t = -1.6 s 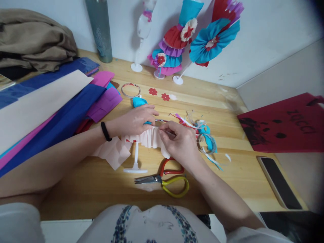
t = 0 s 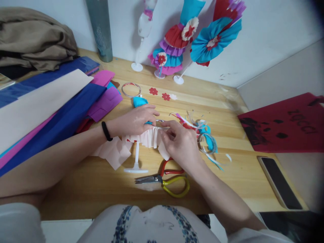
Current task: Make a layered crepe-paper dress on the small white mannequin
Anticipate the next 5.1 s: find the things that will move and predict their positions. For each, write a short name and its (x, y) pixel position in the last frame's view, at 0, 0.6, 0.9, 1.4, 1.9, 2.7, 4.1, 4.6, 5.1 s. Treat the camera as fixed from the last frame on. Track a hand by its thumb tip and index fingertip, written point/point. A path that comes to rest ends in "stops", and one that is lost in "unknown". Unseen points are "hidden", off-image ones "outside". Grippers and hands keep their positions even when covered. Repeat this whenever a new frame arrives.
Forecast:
right hand: (163, 131)/(158, 124) (159, 128)/(161, 122) (160, 127)/(158, 125) (163, 131)/(158, 123) (162, 130)/(156, 123) (163, 131)/(156, 124) (160, 134)/(156, 134) (160, 131)/(160, 134) (157, 140)/(155, 141)

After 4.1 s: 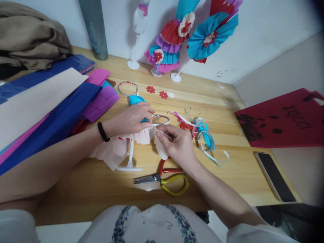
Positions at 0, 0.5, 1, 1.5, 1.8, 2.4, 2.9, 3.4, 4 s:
thin roll of white double-sided tape: (160, 119) (159, 119) (160, 120) (160, 119) (160, 120) (161, 122) (167, 116) (160, 112) (157, 103)
left hand: (152, 124)/(150, 126) (151, 124)/(149, 126) (150, 123)/(148, 125) (151, 122)/(150, 125) (150, 122)/(150, 126) (149, 122)/(153, 121) (149, 121)/(149, 122) (146, 117)/(146, 120) (144, 115)/(144, 119)
right hand: (158, 133)/(154, 134) (157, 130)/(157, 133) (155, 140)/(152, 140) (164, 130)/(161, 130) (169, 126)/(163, 120) (171, 128)/(165, 125) (171, 127)/(166, 124) (167, 122)/(162, 122) (162, 116)/(157, 115)

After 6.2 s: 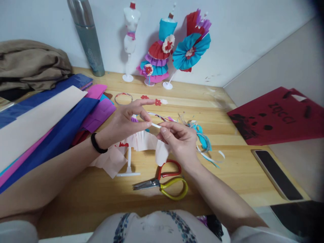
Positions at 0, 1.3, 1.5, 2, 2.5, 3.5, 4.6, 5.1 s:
thin roll of white double-sided tape: (153, 120) (156, 121) (156, 121) (151, 116) (141, 95) (161, 122) (147, 118) (145, 118)
left hand: (151, 124)/(149, 124) (151, 129)/(149, 130) (151, 130)/(149, 131) (146, 122)/(146, 123) (138, 98)/(135, 104) (153, 123)/(149, 128) (142, 124)/(141, 128) (142, 124)/(141, 127)
right hand: (159, 130)/(158, 128) (161, 130)/(157, 129) (160, 130)/(155, 127) (157, 135)/(152, 119) (159, 135)/(158, 118) (153, 140)/(151, 142) (144, 139)/(147, 141) (142, 140)/(148, 140)

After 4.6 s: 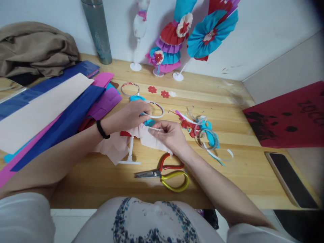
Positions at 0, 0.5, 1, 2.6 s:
right hand: (148, 130)/(151, 132) (146, 131)/(152, 132) (147, 130)/(150, 130) (152, 122)/(153, 127)

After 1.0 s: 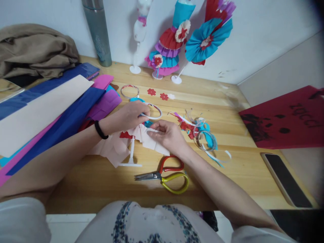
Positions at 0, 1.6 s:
right hand: (147, 132)/(150, 132) (152, 124)/(153, 129)

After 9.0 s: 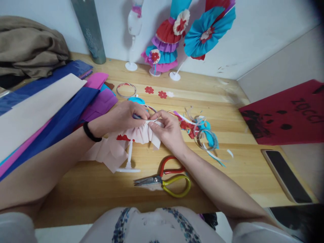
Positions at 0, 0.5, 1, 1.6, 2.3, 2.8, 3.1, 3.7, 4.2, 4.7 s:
right hand: (149, 123)/(152, 122) (149, 123)/(152, 123) (149, 123)/(152, 123) (149, 124)/(151, 121) (157, 121)/(161, 122) (157, 121)/(157, 126) (155, 123)/(154, 126) (152, 123)/(154, 127) (153, 124)/(154, 128) (151, 126)/(151, 130)

